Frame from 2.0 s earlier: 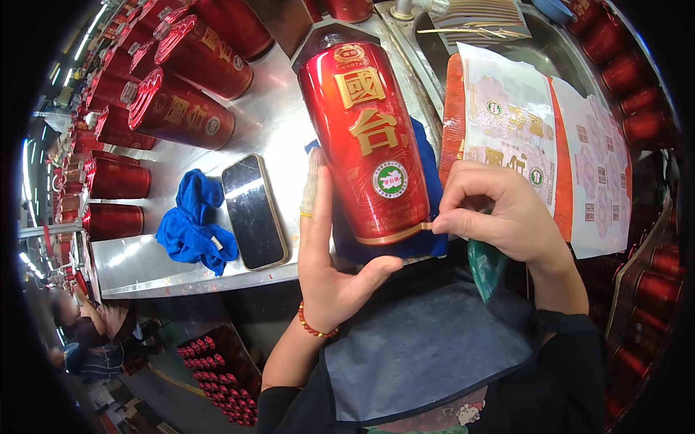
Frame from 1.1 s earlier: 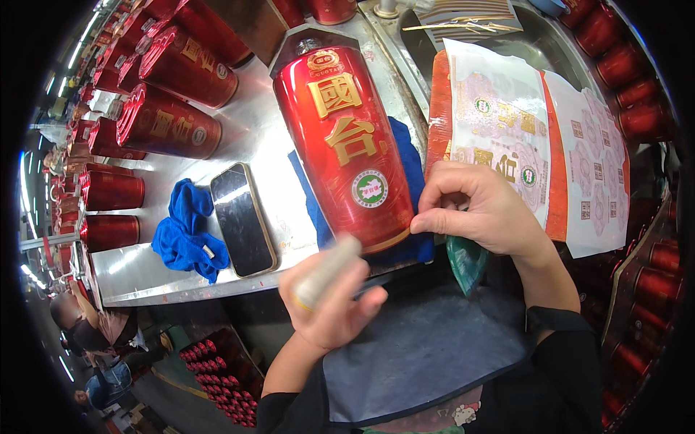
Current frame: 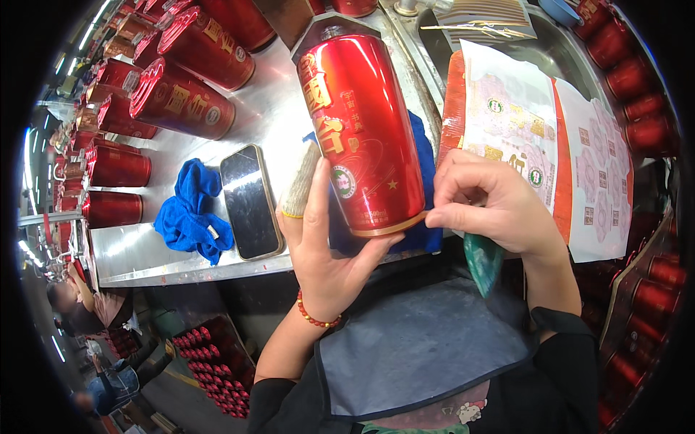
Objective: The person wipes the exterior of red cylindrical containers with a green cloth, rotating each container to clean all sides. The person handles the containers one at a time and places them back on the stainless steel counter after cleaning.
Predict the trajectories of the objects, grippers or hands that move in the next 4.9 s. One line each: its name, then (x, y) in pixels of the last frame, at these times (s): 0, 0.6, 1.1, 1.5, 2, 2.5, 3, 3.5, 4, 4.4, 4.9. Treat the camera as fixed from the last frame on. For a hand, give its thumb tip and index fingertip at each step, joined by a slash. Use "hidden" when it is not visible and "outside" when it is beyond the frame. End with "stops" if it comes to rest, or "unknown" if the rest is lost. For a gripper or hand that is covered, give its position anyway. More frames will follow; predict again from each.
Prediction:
green squeegee: (483, 260) (488, 260) (478, 258) (478, 256) (488, 253) (478, 257) (482, 260) (476, 262) (475, 254) stops
thin gold strip: (391, 228) (393, 230) (389, 230) (415, 223) (404, 226) (402, 228) (408, 225) (389, 230) (388, 229) (396, 229) (383, 232)
left hand: (397, 231)/(326, 160) (380, 218)/(323, 157) (377, 221)/(326, 161) (395, 256)/(406, 247) (389, 226)/(380, 176) (379, 249)/(369, 227) (402, 218)/(391, 164) (385, 219)/(331, 160) (367, 233)/(327, 163) (381, 228)/(333, 161) (367, 243)/(315, 180)
right hand: (430, 225)/(444, 217) (437, 220)/(451, 217) (428, 218)/(439, 214) (425, 218)/(442, 214) (440, 216)/(453, 211) (428, 217)/(440, 213) (431, 220)/(442, 215) (423, 221)/(434, 216) (421, 215)/(418, 163) (416, 218)/(411, 159) (417, 218)/(410, 160)

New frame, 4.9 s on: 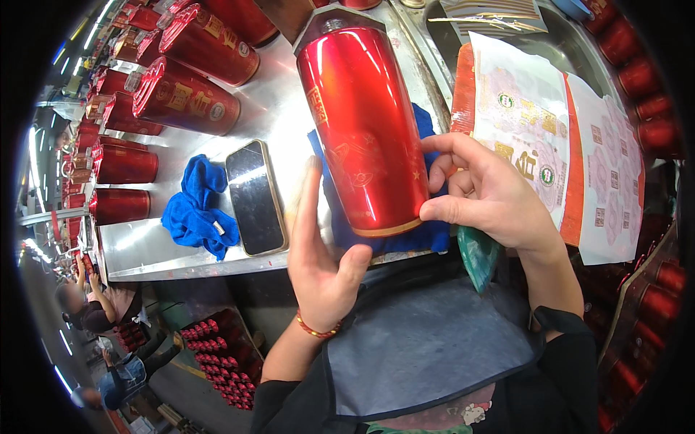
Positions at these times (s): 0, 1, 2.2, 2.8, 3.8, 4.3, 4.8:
red bottle with gold lettering and base band: (363, 130) (363, 121) (404, 95) (398, 98) (387, 115) (366, 119) (366, 123)
green squeegee: (478, 255) (486, 131) hidden (481, 77) (474, 97) (457, 93) (442, 102)
thin gold strip: (389, 230) (403, 218) hidden hidden hidden (415, 210) (410, 212)
left hand: (372, 242)/(319, 176) (375, 258)/(383, 243) (445, 227)/(437, 207) (442, 235)/(437, 213) (430, 253)/(429, 230) (396, 257)/(403, 238) (388, 257)/(397, 240)
right hand: (424, 216)/(418, 155) (411, 95)/(397, 76) (419, 40)/(406, 32) (419, 43)/(398, 40) (395, 62)/(392, 49) (354, 80)/(375, 73) (349, 81)/(361, 84)

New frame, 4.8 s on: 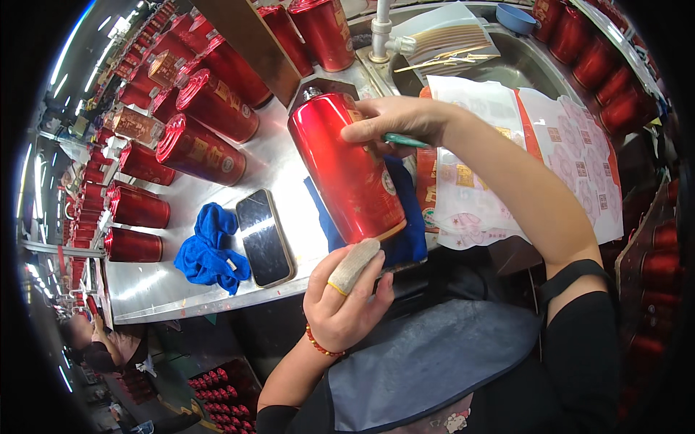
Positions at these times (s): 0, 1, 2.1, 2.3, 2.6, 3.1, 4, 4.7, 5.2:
red bottle with gold lettering and base band: (347, 166) (344, 170) (352, 166) (350, 166) (341, 161) (352, 168) (338, 160) (320, 160) (328, 155)
green squeegee: (405, 141) (391, 161) (411, 142) (407, 147) (422, 153) (415, 150) (510, 182) hidden hidden
thin gold strip: (391, 231) (393, 226) (391, 234) (396, 229) (392, 233) (386, 238) (380, 231) (338, 219) (354, 210)
left hand: (379, 272)/(382, 254) (393, 263)/(396, 243) (363, 270)/(376, 253) (367, 273)/(387, 252) (382, 241)/(391, 210) (367, 265)/(364, 252) (377, 230)/(369, 180) (310, 252)/(321, 240) (332, 246)/(342, 221)
right hand: (331, 135)/(342, 136) (316, 161)/(342, 137) (333, 144)/(354, 136) (328, 149)/(348, 139) (336, 142)/(359, 117) (346, 129)/(351, 136) (447, 139)/(426, 141) (496, 254)/(496, 260) (488, 188)/(481, 190)

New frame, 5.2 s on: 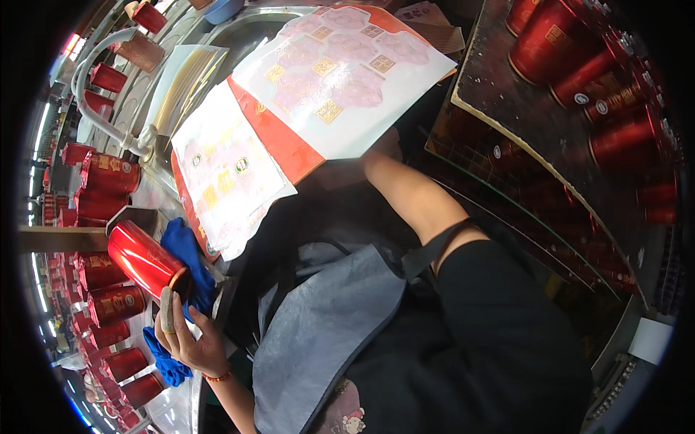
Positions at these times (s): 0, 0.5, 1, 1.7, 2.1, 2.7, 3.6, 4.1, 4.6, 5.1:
red bottle with gold lettering and base band: (148, 260) (145, 259) (177, 225) (209, 250) (133, 345) (115, 307) (94, 319) stops
red metallic bottle: hidden hidden hidden hidden hidden (75, 61) (100, 145) (105, 187) (139, 292) (156, 267)
green squeegee: hidden (378, 187) (254, 221) (181, 221) (170, 185) (105, 58) (97, 129) (100, 149) (112, 202) (180, 224)
thin gold strip: (177, 282) (190, 275) (202, 268) (213, 335) hidden hidden hidden hidden hidden hidden
left hand: (185, 312)/(172, 296) (201, 281)/(192, 268) (127, 261)/(139, 244) (128, 261)/(148, 236) (114, 370)/(99, 353) (115, 299)/(100, 314) (132, 378)/(120, 371) (101, 332)/(74, 323) (117, 282)/(133, 238) (129, 255)/(149, 238)
right hand: (313, 152)/(314, 157) (349, 174)/(351, 182) (209, 202)/(237, 228) (165, 220)/(166, 197) (128, 156)/(175, 177) (74, 79)/(89, 59) (83, 139)/(84, 123) unknown

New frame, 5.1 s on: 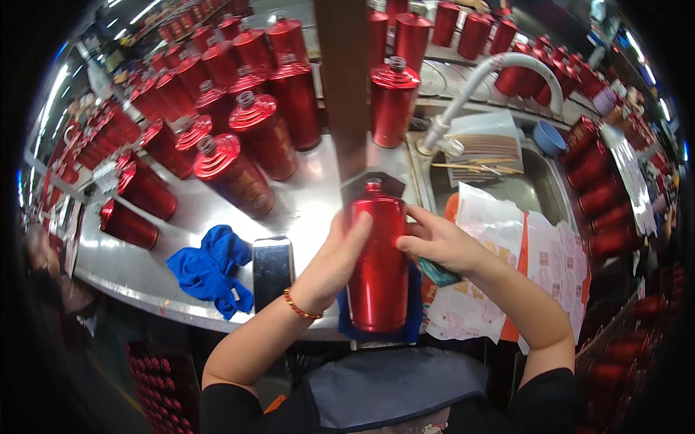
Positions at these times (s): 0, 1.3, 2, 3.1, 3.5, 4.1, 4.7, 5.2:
green squeegee: (439, 271) (524, 218) (525, 213) (441, 259) (440, 255) (458, 258) (433, 283) (438, 318)
clear decal with gold characters: (483, 212) (480, 217) (490, 209) (394, 256) (395, 254) (392, 253) stops
left hand: (367, 213)/(371, 208) (339, 255)/(338, 225) (356, 262)/(344, 222) (398, 294)/(352, 226) (402, 291)/(352, 227) (377, 285)/(345, 236) (392, 294)/(365, 247) (372, 292)/(358, 252)
right hand: (395, 242)/(387, 208) (495, 211)/(508, 206) (502, 185)/(504, 182) (402, 222)/(402, 214) (403, 221)/(403, 213) (428, 217)/(424, 206) (408, 236)/(395, 228) (402, 289)/(396, 256)

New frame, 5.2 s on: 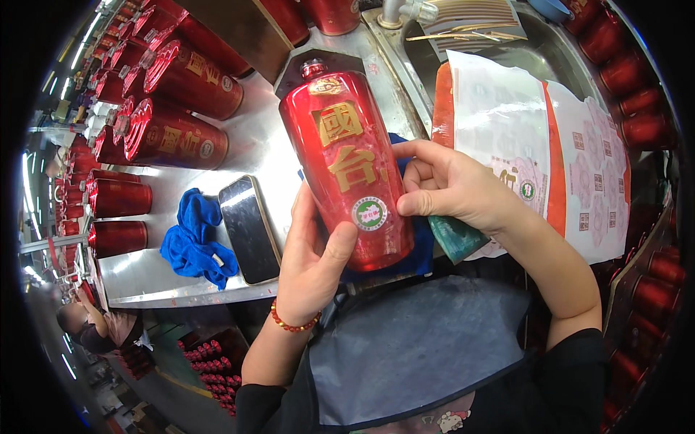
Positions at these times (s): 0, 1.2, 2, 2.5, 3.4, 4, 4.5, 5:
green squeegee: (456, 237) (458, 229) (448, 223) (451, 237) (465, 256) (467, 255) (471, 245) (441, 223)
clear decal with gold characters: (351, 157) (343, 155) (339, 152) (336, 154) (347, 149) (357, 147) (365, 153) (365, 156)
left hand: (351, 220)/(329, 168) (334, 217)/(331, 167) (332, 217)/(331, 169) (335, 219)/(330, 167) (369, 231)/(345, 163) (389, 226)/(355, 164) (359, 205)/(346, 154) (340, 85)/(324, 85)
right hand: (395, 206)/(382, 161) (396, 189)/(383, 164) (395, 171)/(379, 158) (394, 194)/(383, 165) (401, 231)/(390, 171) (403, 232)/(396, 169) (405, 216)/(397, 171) (367, 184)/(372, 120)

